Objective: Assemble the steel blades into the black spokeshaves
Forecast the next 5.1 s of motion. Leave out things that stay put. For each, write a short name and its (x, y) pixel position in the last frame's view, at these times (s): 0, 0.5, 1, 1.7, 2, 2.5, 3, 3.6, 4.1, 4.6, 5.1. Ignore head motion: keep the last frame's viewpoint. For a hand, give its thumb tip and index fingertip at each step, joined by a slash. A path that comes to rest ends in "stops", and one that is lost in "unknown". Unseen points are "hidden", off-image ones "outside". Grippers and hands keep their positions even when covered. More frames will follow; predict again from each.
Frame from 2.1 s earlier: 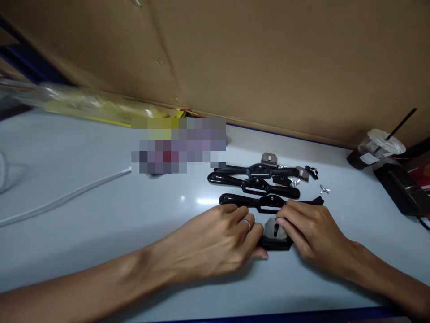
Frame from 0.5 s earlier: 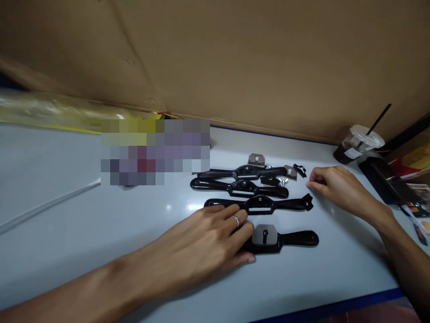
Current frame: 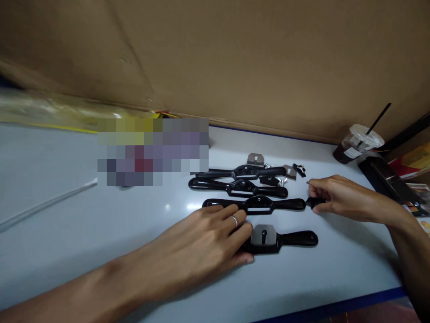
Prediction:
black cap plate: (314, 203) (276, 220) (262, 240) stops
silver wing screw: (308, 183) (308, 184) (308, 184) (310, 183) (306, 181) (270, 225) (264, 230) (260, 235) stops
right hand: (316, 207)/(315, 203) (280, 219)/(285, 226) (269, 234)/(273, 239) (311, 184)/(314, 187) (303, 182)/(310, 185) (273, 225)/(280, 234) (274, 229)/(272, 243) (264, 233)/(269, 255) (263, 233)/(266, 241) (268, 222)/(279, 242) (263, 234)/(256, 232)

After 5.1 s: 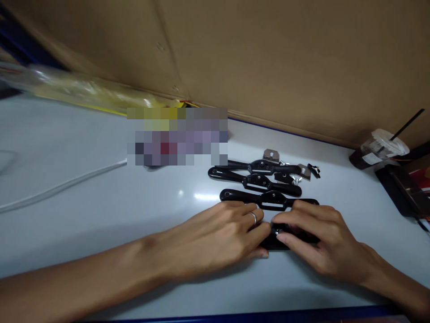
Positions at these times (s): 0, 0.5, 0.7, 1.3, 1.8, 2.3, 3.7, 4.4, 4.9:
right hand: (279, 229)/(271, 227) (284, 224)/(287, 244) (285, 216)/(293, 238) (283, 223)/(278, 231) (283, 225)/(284, 239) (286, 237)/(286, 252) (297, 222)/(299, 238) (289, 238)/(288, 253) (286, 238)/(292, 257)

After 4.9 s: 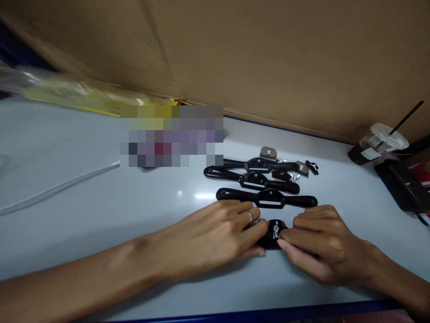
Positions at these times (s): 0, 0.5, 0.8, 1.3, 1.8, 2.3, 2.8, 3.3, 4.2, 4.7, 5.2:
left hand: (268, 247)/(255, 239) (267, 245)/(256, 237) (267, 244)/(254, 237) (265, 247)/(254, 241) (262, 245)/(254, 238) (255, 240)/(264, 227) (257, 236)/(261, 232) (258, 236)/(254, 234) (258, 241)/(252, 238) (254, 237)/(251, 240) (254, 237)/(254, 240)
right hand: (283, 236)/(290, 254) (283, 231)/(276, 229) (284, 228)/(278, 230) (282, 225)/(282, 231) (285, 229)/(279, 229) (299, 241)/(283, 232) (299, 235)/(293, 237) (300, 236)/(297, 238) (307, 236)/(296, 243) (304, 236)/(295, 243) (303, 235)/(294, 237)

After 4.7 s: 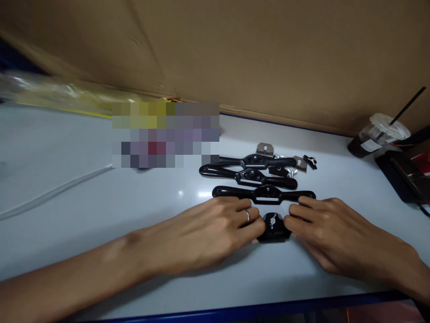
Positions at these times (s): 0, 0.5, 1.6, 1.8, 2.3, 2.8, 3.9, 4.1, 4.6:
black spokeshave: (273, 231) (274, 232) (272, 239) (273, 238) (277, 230) (284, 225) (284, 224) (285, 224) (281, 225)
black cap plate: (273, 228) (274, 229) (272, 235) (272, 235) (277, 230) (284, 223) (284, 222) (284, 222) (281, 223)
silver wing screw: (273, 221) (273, 222) (272, 230) (273, 226) (278, 229) (285, 217) stops
left hand: (252, 233)/(249, 236) (252, 233)/(252, 236) (263, 243)/(249, 244) (264, 242)/(251, 241) (265, 234)/(251, 233) (253, 204)/(254, 202) (253, 223)/(263, 224) (255, 224)/(263, 225) (246, 221)/(258, 225)
right hand: (303, 231)/(294, 238) (301, 230)/(293, 232) (279, 223)/(283, 240) (276, 225)/(286, 229) (301, 231)/(296, 231) (310, 220)/(306, 227) (294, 201)/(292, 199) (300, 178)/(291, 170) (296, 171)/(290, 169)

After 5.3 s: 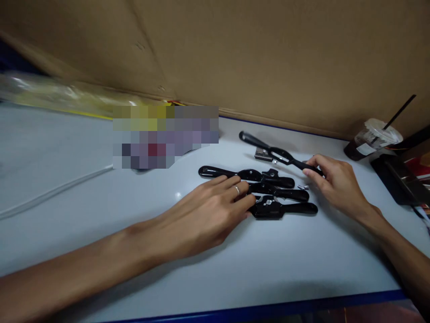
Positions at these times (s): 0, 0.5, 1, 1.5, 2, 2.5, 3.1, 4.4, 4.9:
black spokeshave: (268, 210) (262, 191) stops
black spokeshave: (263, 188) (255, 175) (252, 174) stops
black spokeshave: (249, 177) (249, 163) stops
black spokeshave: (281, 156) (279, 243) (264, 232) (269, 224) (271, 225) (272, 232) stops
slotted steel blade: (298, 165) (298, 165) (309, 167) (313, 173) (304, 183) (271, 220) (273, 223) stops
black cap plate: (268, 208) (262, 190) stops
silver wing screw: (268, 202) (261, 183) stops
left hand: (247, 208)/(244, 212) (236, 166)/(240, 173) (251, 208)/(254, 210) (255, 226)/(259, 218) (256, 231)/(261, 220) (251, 232)/(248, 233) (255, 235)/(253, 228) (254, 233)/(251, 229) (254, 234)/(250, 232)
right hand: (305, 169)/(308, 173) (309, 226)/(315, 228) (314, 169)/(311, 170) (315, 178)/(309, 166) (307, 181)/(314, 187) (274, 213)/(275, 222) (274, 213)/(270, 222) (315, 168)/(320, 173) (320, 167)/(320, 173)

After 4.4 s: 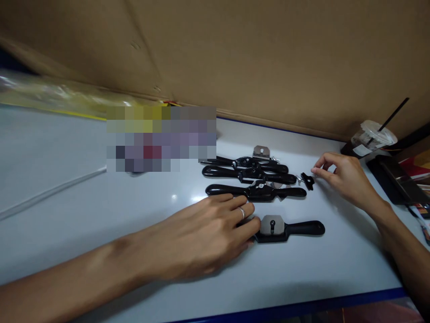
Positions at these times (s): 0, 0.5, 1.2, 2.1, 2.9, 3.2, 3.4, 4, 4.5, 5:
black cap plate: (308, 180) (308, 180) (279, 219) (269, 229) stops
silver wing screw: hidden hidden hidden (284, 211) (275, 216) (272, 218) stops
left hand: (252, 236)/(249, 232) (252, 236)/(248, 234) (251, 237)/(247, 234) (249, 231)/(250, 232) (250, 228)/(245, 235) (249, 228)/(245, 235) (249, 228)/(245, 237) (247, 228)/(249, 235) (245, 229)/(247, 235) (247, 232)/(248, 238)
right hand: (313, 169)/(318, 174) (317, 168)/(317, 174) (284, 213)/(288, 220) (286, 202)/(277, 201) (278, 217)/(259, 213) (275, 214)/(258, 209) (274, 217)/(261, 211) (271, 215)/(268, 224) (272, 213)/(280, 226) (277, 211)/(287, 235)

